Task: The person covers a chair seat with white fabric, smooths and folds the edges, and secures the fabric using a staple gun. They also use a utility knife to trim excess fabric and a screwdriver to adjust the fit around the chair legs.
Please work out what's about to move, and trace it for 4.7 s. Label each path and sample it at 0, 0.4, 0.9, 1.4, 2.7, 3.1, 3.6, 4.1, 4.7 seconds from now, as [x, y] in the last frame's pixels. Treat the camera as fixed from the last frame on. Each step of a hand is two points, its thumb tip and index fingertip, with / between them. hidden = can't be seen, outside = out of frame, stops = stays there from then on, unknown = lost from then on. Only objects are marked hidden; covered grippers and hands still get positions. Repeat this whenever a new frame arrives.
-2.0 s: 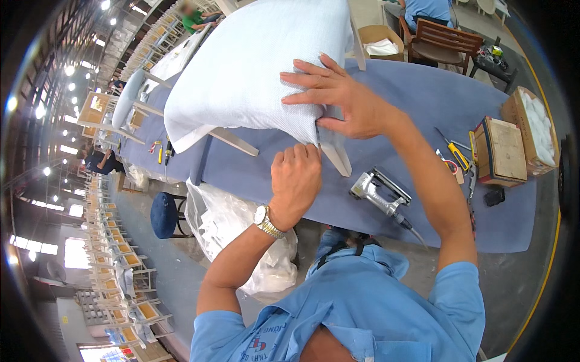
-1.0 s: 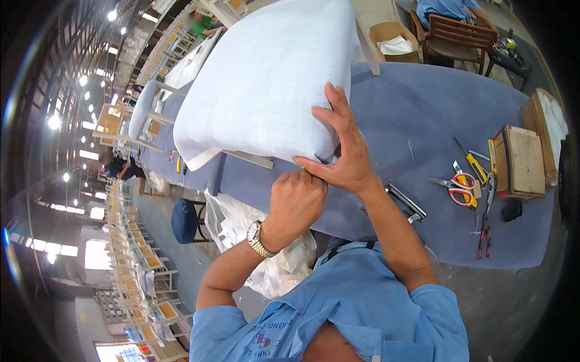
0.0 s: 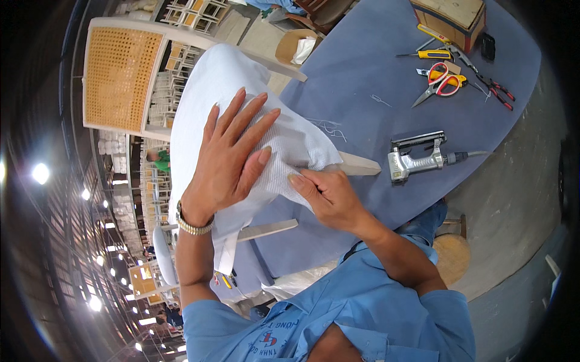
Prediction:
white upholstery fabric: [240, 136] [245, 125] [243, 120] [242, 114] [243, 122] [235, 132] [230, 153] [233, 154] [238, 148]
left hand: [266, 152]/[274, 115] [287, 175]/[286, 128] [290, 184]/[284, 125] [294, 183]/[286, 127] [296, 180]/[288, 128] [298, 170]/[290, 123] [316, 215]/[311, 202] [309, 176]/[322, 180] [289, 195]/[282, 180]
right hand: [291, 182]/[303, 195] [292, 181]/[306, 193] [297, 168]/[309, 159] [295, 171]/[309, 162] [306, 179]/[319, 184] [308, 185]/[320, 187] [312, 173]/[320, 185] [320, 177]/[325, 185] [409, 146]/[407, 147]

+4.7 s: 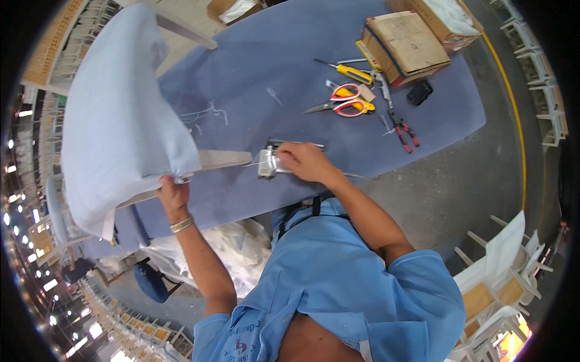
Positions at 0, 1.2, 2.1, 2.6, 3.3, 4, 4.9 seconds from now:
white upholstery fabric: [122, 122] [117, 132] [111, 148] [110, 140] [109, 138] [134, 140] [97, 187]
small wooden block: [366, 92] [258, 85] [162, 170] [162, 172] [161, 169] [353, 146] [353, 146]
red and white scissors: [342, 102] [342, 102] [342, 102] [342, 102] [342, 102] [342, 102] [382, 120]
left hand: [159, 178]/[157, 157] [181, 162]/[178, 153] [176, 166]/[175, 144] [174, 166]/[174, 141] [168, 162]/[172, 144] [213, 197]/[199, 192] [131, 224]/[142, 202]
right hand: [280, 155]/[280, 154] [263, 91]/[262, 88] [177, 168]/[182, 160] [177, 169]/[184, 163] [177, 166]/[185, 157] [363, 122]/[366, 112] [388, 114]/[392, 101]

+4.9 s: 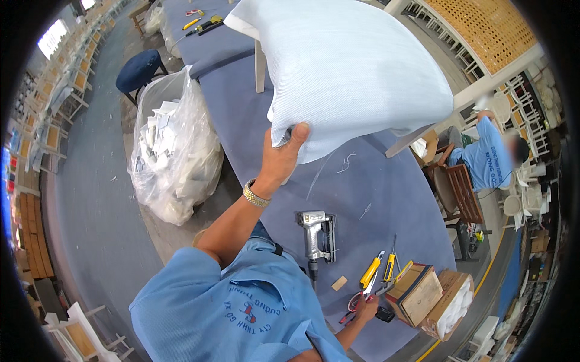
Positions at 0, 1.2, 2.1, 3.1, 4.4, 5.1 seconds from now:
white upholstery fabric: [340, 77] [341, 70] [334, 68] [329, 85] [266, 77] [265, 63]
yellow-handled screwdriver: [391, 262] [400, 268] [328, 335] [286, 314] [280, 262] [241, 189]
left hand: [304, 125]/[306, 122] [280, 128]/[291, 122] [276, 136]/[283, 137] [264, 117]/[265, 86] [286, 126]/[307, 110] [285, 123]/[304, 108]
right hand: [363, 297]/[372, 297] [406, 263]/[406, 260] outside [266, 310]/[264, 304] [276, 277]/[294, 272] [265, 232]/[246, 196]

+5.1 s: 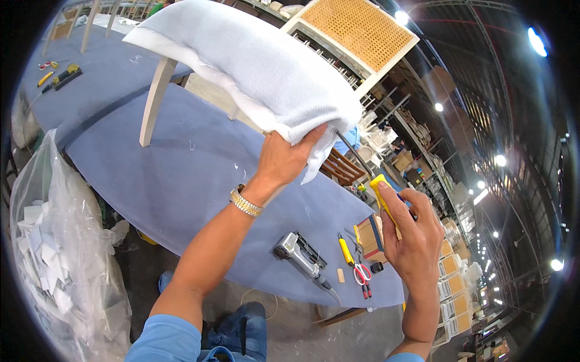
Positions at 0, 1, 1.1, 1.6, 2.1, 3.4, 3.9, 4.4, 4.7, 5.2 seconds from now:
white upholstery fabric: [263, 72] [279, 89] [279, 88] [280, 88] [290, 96] [271, 76] [275, 82] [284, 85] [297, 90] [295, 90]
yellow-handled screwdriver: [376, 184] [379, 176] [380, 175] [376, 167] [371, 169] [366, 178] [362, 177] [353, 177] [337, 163] [312, 234]
left hand: [324, 128]/[321, 115] [325, 137]/[316, 133] [325, 137]/[316, 133] [321, 139]/[320, 129] [320, 145]/[322, 134] [321, 129]/[317, 117] [320, 130]/[315, 117] [317, 126]/[312, 114] [305, 121]/[302, 114] [298, 117]/[292, 114]
right hand: [389, 213]/[384, 185] [402, 213]/[383, 183] [401, 211]/[384, 181] [404, 204]/[381, 172] [400, 216]/[372, 175] [372, 201]/[377, 180] [366, 201]/[372, 178] [373, 181]/[349, 189] [351, 164]/[332, 171] [320, 239]/[310, 231]

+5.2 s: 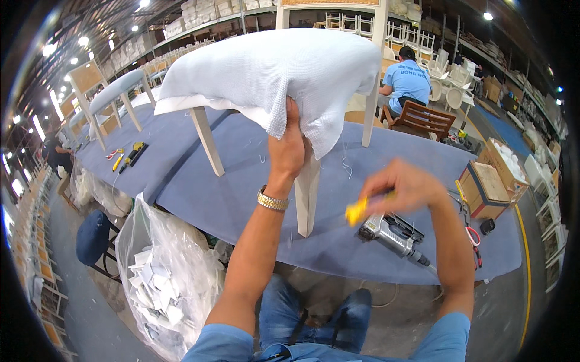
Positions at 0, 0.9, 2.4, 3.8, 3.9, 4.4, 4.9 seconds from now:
white upholstery fabric: [276, 77] [252, 87] [285, 93] [282, 74] [277, 72] [275, 77] [264, 86]
yellow-handled screwdriver: [361, 210] [387, 140] [373, 138] [361, 130] [359, 133] [365, 250] [361, 148]
left hand: [288, 99]/[297, 96] [322, 111]/[319, 99] [319, 112]/[323, 106] [300, 108]/[313, 115] [298, 109]/[311, 115] [299, 112]/[308, 104] [306, 113]/[312, 105]
right hand: [366, 214]/[363, 206] [419, 167]/[403, 133] [392, 160]/[375, 131] [377, 132]/[362, 132] [373, 139]/[358, 137] [372, 256]/[370, 242] [396, 180]/[374, 151]

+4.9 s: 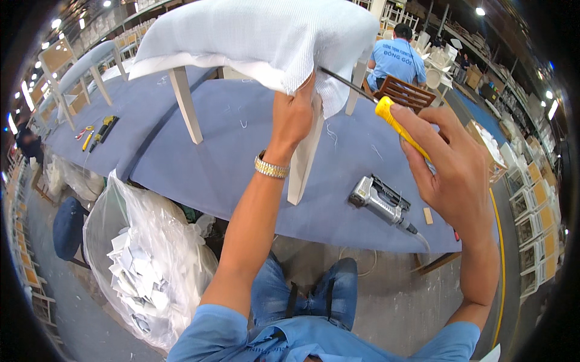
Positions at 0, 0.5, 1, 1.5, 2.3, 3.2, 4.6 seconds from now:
white upholstery fabric: [263, 41] [260, 53] [265, 62] [272, 55] [287, 37] [300, 35] [266, 29]
yellow-handled screwdriver: [382, 109] [363, 104] [358, 96] [382, 104] [377, 107] [340, 225] hidden
left hand: [309, 71]/[312, 65] [315, 70]/[321, 66] [315, 71]/[322, 73] [310, 68]/[319, 78] [294, 67]/[308, 73] [284, 68]/[281, 58] [295, 108]/[290, 101]
right hand: [414, 143]/[399, 112] [412, 159]/[371, 120] [402, 133]/[367, 101] [406, 132]/[397, 103] [393, 128]/[391, 108] [341, 231]/[338, 218] outside/[304, 0]

